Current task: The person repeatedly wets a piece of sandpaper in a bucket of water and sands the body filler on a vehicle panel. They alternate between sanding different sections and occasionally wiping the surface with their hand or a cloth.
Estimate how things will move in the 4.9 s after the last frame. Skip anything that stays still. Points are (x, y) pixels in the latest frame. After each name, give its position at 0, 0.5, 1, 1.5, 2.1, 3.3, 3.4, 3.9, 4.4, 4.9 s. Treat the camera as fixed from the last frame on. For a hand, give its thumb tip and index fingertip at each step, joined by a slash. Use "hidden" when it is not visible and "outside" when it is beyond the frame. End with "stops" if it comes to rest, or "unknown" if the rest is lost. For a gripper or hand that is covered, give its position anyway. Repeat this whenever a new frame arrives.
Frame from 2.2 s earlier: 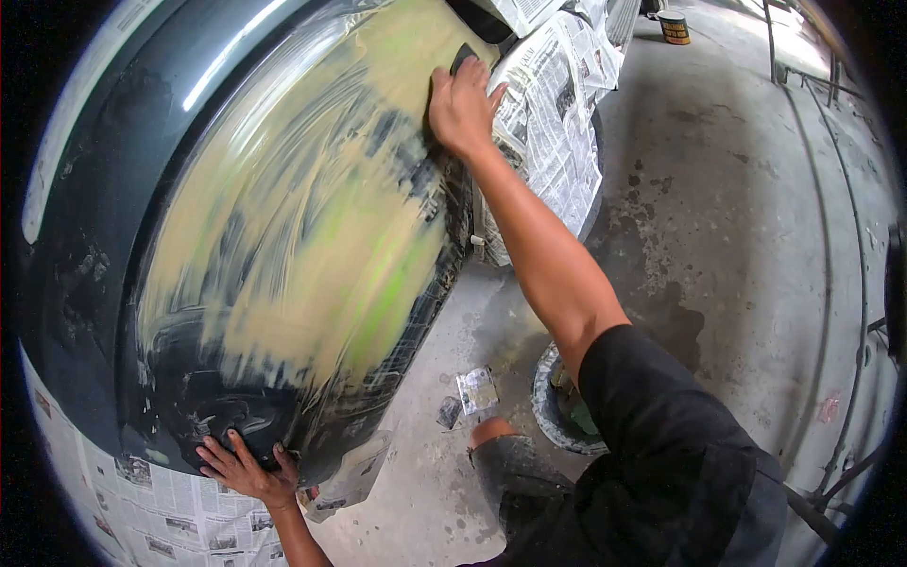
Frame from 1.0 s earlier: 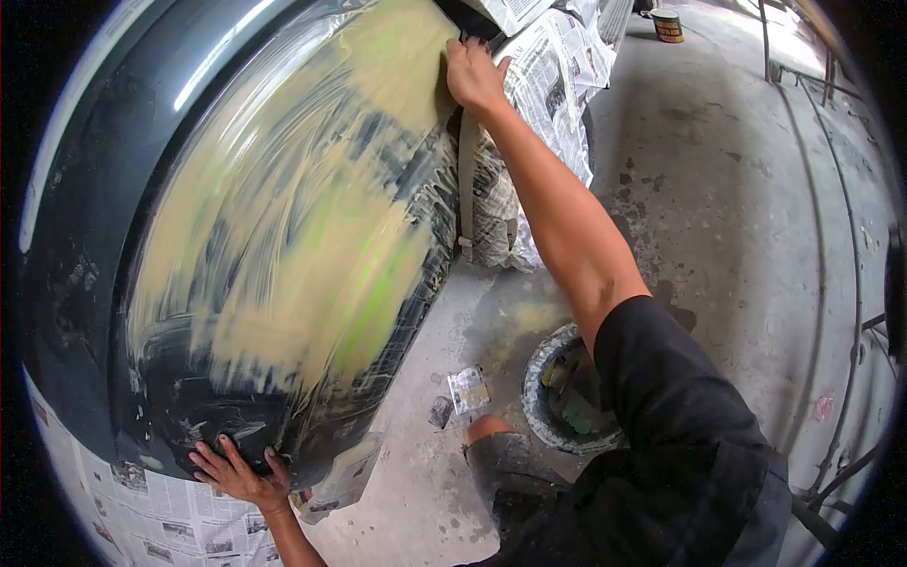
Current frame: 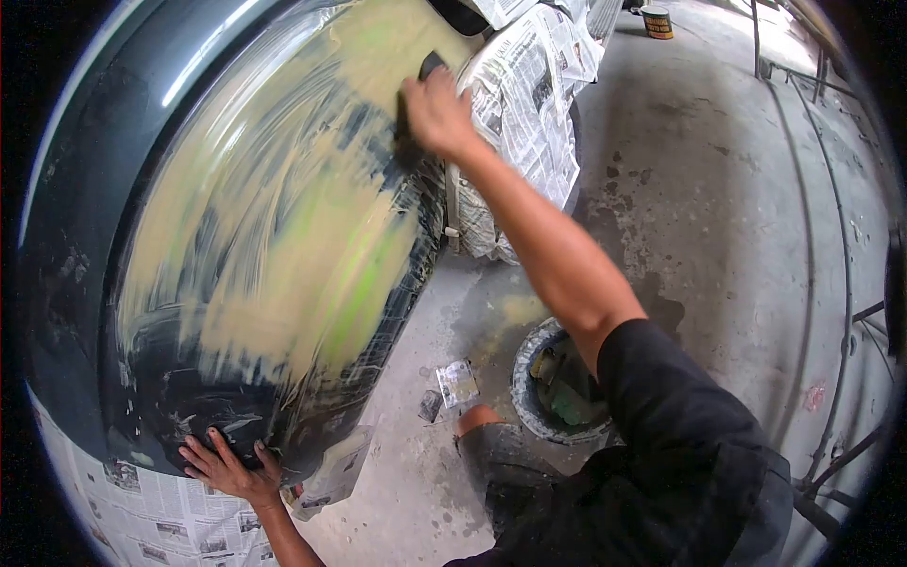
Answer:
dark sandpaper piece: (432, 68) (422, 82) (373, 146) (386, 81) (419, 3) outside outside outside outside (159, 263)
right hand: (410, 83)/(433, 71) (389, 104)/(430, 87) (348, 182)/(388, 140) (357, 109)/(407, 75) (392, 15)/(432, 1) outside (358, 6)/outside (349, 26)/outside (372, 2)/outside (204, 298)/(159, 263)

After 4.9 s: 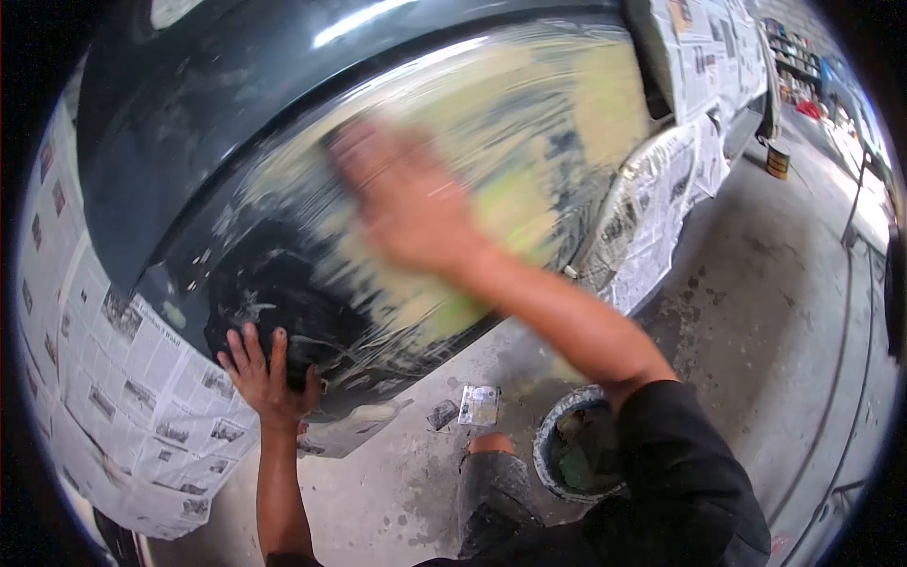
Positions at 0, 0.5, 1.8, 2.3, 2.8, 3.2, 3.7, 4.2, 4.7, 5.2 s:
dark sandpaper piece: (344, 145) (262, 211) hidden (596, 313) (329, 262) (328, 286) (384, 226) (524, 134) (558, 124) (591, 106)
left hand: (304, 363)/(279, 328) (308, 363)/(282, 327) (405, 402)/(423, 364) (286, 333)/(267, 291) (269, 338)/(251, 305) (272, 337)/(250, 301) (271, 335)/(247, 301) (274, 337)/(247, 299) (278, 344)/(244, 300) (277, 346)/(242, 300)
right hand: (368, 206)/(349, 145) (287, 285)/(260, 221) (559, 427)/(554, 422) (616, 317)/(606, 286) (325, 310)/(335, 241) (325, 324)/(336, 262) (372, 287)/(367, 226) (481, 151)/(523, 116) (485, 154)/(502, 125) (569, 116)/(591, 92)

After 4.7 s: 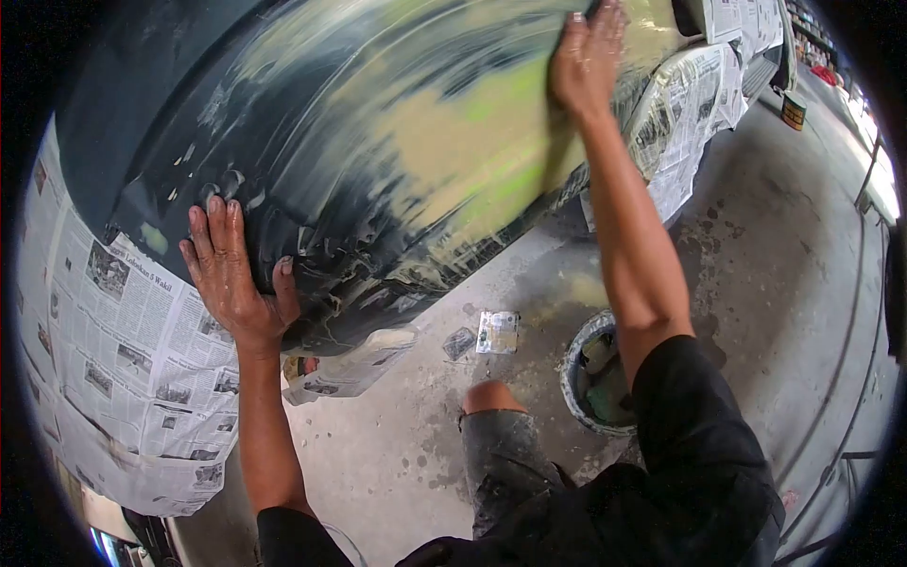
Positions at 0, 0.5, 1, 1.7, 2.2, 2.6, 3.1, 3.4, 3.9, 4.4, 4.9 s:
dark sandpaper piece: (597, 11) (629, 1) outside outside outside (574, 11) (593, 26) (657, 26) (630, 52) (624, 55) (663, 31)
right hand: (518, 36)/(534, 11) (608, 5)/outside outside outside (571, 6)/outside (538, 37)/(580, 4) (565, 43)/(612, 28) (638, 22)/(664, 34) (607, 53)/(638, 56) (603, 64)/(633, 60) (644, 25)/(665, 35)

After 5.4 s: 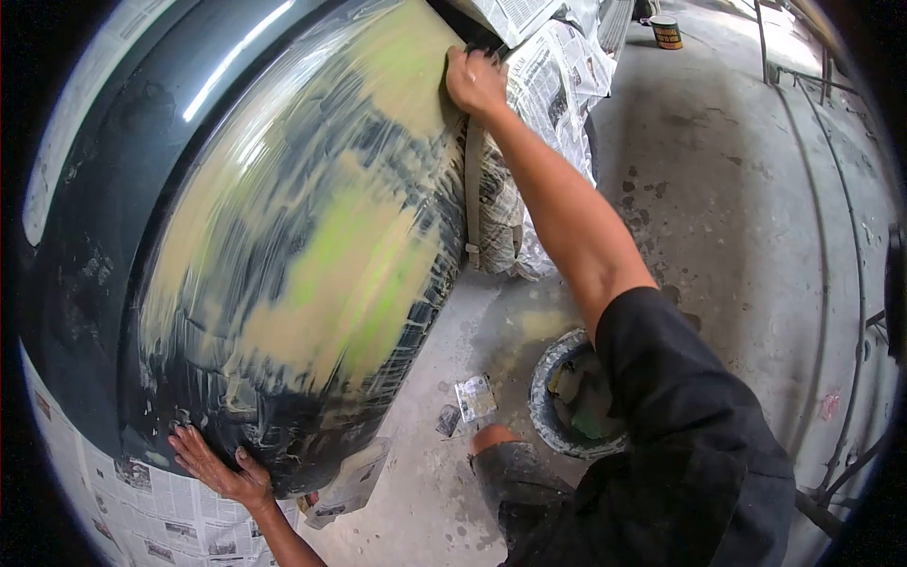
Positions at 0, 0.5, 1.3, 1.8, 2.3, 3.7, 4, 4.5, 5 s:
dark sandpaper piece: (482, 52) (475, 54) (415, 24) (428, 5) outside (254, 104) (161, 294) (478, 206) (561, 342)
right hand: (448, 49)/(470, 54) (448, 60)/(467, 63) (396, 40)/(430, 23) (407, 16)/(429, 19) (375, 17)/outside (246, 139)/(275, 72) (198, 298)/(158, 245) (504, 211)/(489, 192) (570, 338)/(556, 337)

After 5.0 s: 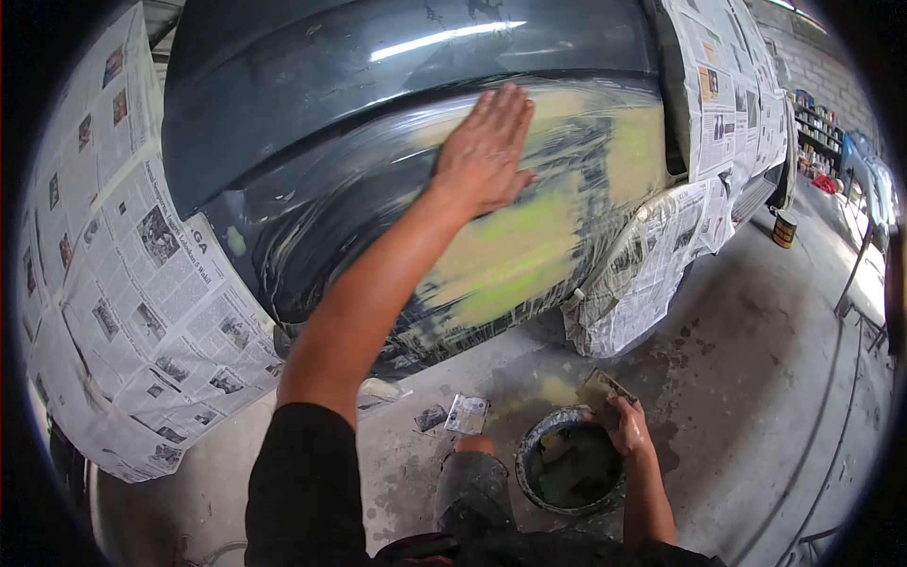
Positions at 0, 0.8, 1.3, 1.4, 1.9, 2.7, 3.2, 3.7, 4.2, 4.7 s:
dark sandpaper piece: (605, 393) hidden hidden hidden hidden (577, 462) (529, 118) (390, 149) (469, 114) (580, 93)
left hand: (535, 169)/(525, 100) (564, 460)/(565, 470) (555, 445)/(572, 444) (559, 443)/(574, 444) (568, 440)/(571, 453) (577, 478)/(580, 467) (459, 182)/(451, 115) (324, 235)/(299, 177) stops
right hand: (615, 392)/(602, 388) (560, 465)/(559, 461) (551, 462)/(555, 450) (556, 453)/(561, 445) (582, 445)/(578, 445) (585, 455)/(577, 449) (531, 144)/(543, 105) (407, 177)/(390, 139) (461, 144)/(457, 108) (568, 113)/(562, 85)

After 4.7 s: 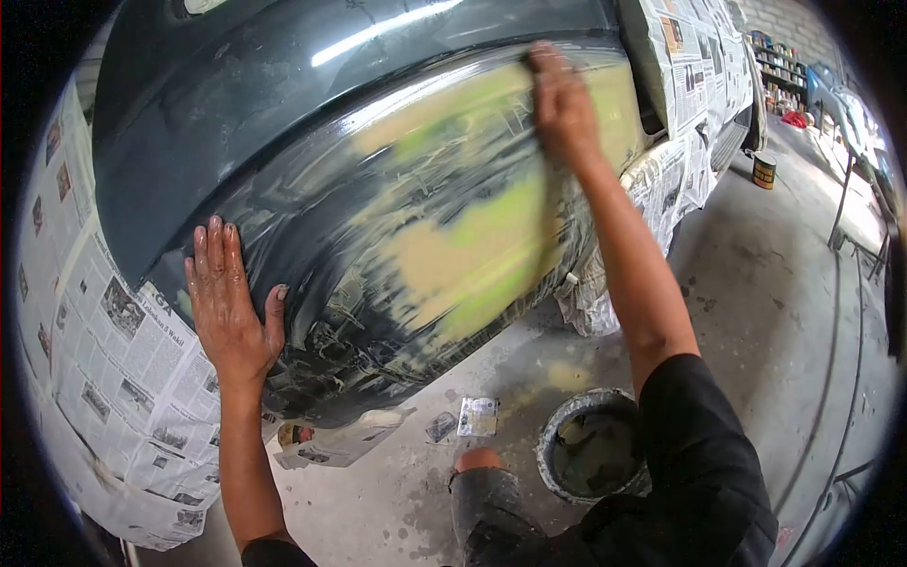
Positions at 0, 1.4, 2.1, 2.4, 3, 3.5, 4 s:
dark sandpaper piece: (539, 60) hidden (457, 296) (530, 244) (454, 300) (526, 256) (496, 268)
right hand: (528, 84)/(516, 55) (603, 448)/(608, 439) (434, 312)/(482, 283) (501, 264)/(537, 237) (428, 325)/(466, 290) (504, 270)/(544, 245) (487, 284)/(523, 249)

